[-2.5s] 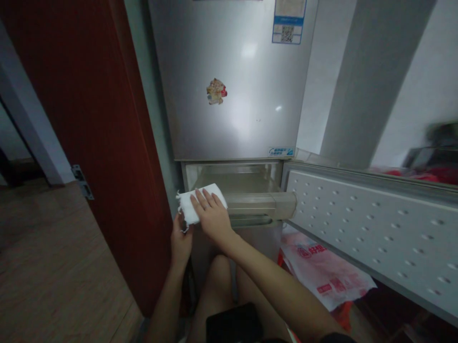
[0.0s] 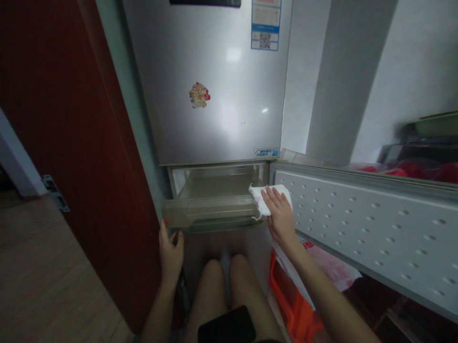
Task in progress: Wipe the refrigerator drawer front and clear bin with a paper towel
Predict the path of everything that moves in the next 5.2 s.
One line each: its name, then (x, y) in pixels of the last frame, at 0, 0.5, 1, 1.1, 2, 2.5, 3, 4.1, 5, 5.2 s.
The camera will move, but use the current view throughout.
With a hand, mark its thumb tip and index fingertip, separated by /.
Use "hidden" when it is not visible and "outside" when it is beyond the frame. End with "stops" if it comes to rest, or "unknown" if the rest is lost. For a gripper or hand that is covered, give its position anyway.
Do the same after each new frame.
white paper towel: (270, 200) (199, 208) (187, 212) (199, 210) (238, 210) (175, 216) (241, 214) (247, 223) (223, 270) (220, 288)
left hand: (180, 230)/(163, 216) (181, 230)/(165, 216) (183, 231)/(167, 216) (181, 231)/(165, 217) (178, 231)/(163, 218) (165, 233)/(157, 225) (169, 231)/(166, 225) (168, 235)/(160, 223) (212, 255)/(212, 264) (219, 266)/(224, 266)
right hand: (271, 212)/(260, 192) (192, 217)/(186, 202) (184, 224)/(174, 211) (198, 222)/(186, 210) (238, 222)/(228, 207) (172, 231)/(162, 219) (242, 224)/(229, 214) (260, 228)/(253, 218) (227, 247)/(223, 249) (218, 262)/(211, 264)

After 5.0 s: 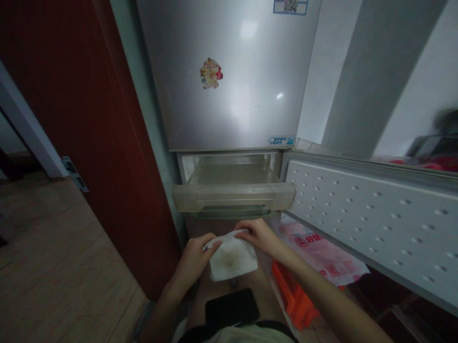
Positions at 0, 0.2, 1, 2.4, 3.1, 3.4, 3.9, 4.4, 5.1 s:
white paper towel: (232, 255) (229, 272) (146, 207) (189, 209) (165, 207) (178, 208) (181, 207) (186, 212) (190, 211)
left hand: (222, 241)/(221, 249) (228, 251)/(232, 251) (148, 212)/(136, 199) (194, 216)/(187, 200) (166, 215)/(159, 204) (182, 217)/(186, 203) (189, 211)/(188, 204) (193, 216)/(196, 215) (197, 214)/(200, 210)
right hand: (236, 234)/(232, 235) (226, 248)/(220, 249) (291, 187)/(284, 185) (279, 195)/(274, 185) stops

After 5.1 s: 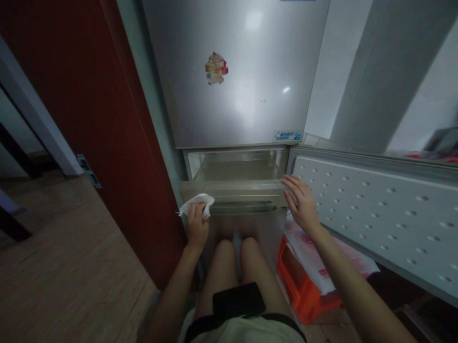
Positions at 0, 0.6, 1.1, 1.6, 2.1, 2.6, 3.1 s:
white paper towel: (197, 207) (191, 200) (181, 198) (183, 196) (187, 198) (194, 206) (195, 210)
left hand: (204, 209)/(207, 206) (199, 205)/(201, 203) (190, 202)/(190, 201) (192, 200)/(193, 199) (196, 203)/(197, 201) (201, 210)/(203, 210) (204, 212)/(206, 212)

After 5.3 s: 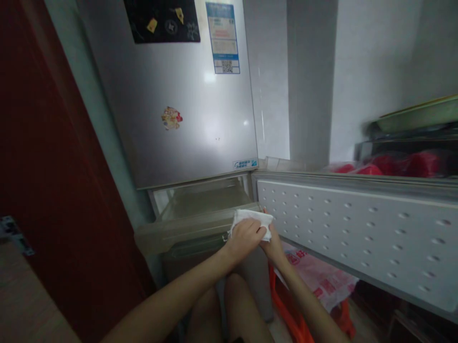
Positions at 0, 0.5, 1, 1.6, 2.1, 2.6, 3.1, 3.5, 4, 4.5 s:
white paper towel: (251, 223) (251, 234) (249, 236) (249, 231) (257, 225) (245, 234) (250, 232) (259, 222) (256, 230) (249, 230)
left hand: (262, 233)/(259, 234) (261, 243)/(260, 244) (258, 247)/(256, 248) (259, 243)/(257, 244) (272, 236)/(269, 237) (256, 245)/(254, 245) (260, 241)/(259, 243) (271, 232)/(270, 233) (267, 240)/(266, 241) (258, 238)/(256, 240)
right hand: (254, 233)/(260, 213) (275, 216)/(269, 211) (256, 203)/(254, 203) stops

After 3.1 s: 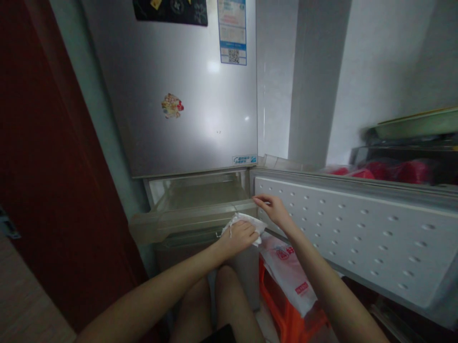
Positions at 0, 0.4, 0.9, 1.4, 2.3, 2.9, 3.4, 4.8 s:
white paper towel: (245, 227) (254, 218) (251, 225) (244, 225) (209, 246) (201, 237) (201, 233) (221, 221)
left hand: (254, 236)/(252, 237) (265, 227)/(264, 229) (261, 235)/(259, 236) (252, 233)/(250, 235) (196, 235)/(197, 232) (189, 231)/(190, 229) (192, 233)/(193, 226) (221, 223)/(217, 214)

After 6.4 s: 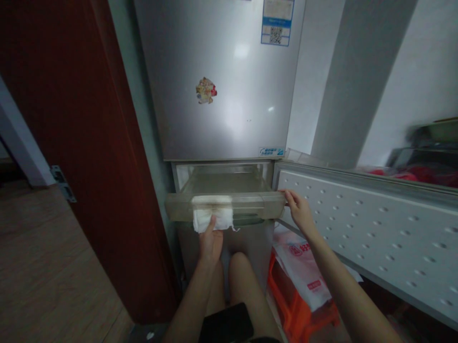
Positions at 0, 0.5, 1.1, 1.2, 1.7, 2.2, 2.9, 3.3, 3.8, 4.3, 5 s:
white paper towel: (213, 212) (222, 214) (222, 217) (218, 214) (210, 213) (208, 215) (244, 214) (209, 215) (243, 212) (228, 211) (244, 219)
left hand: (215, 215)/(208, 205) (224, 216)/(215, 207) (222, 220)/(213, 210) (219, 218)/(211, 208) (211, 216)/(205, 205) (209, 220)/(204, 210) (244, 218)/(240, 208) (212, 220)/(207, 210) (242, 214)/(237, 204) (229, 214)/(224, 206) (244, 222)/(238, 213)

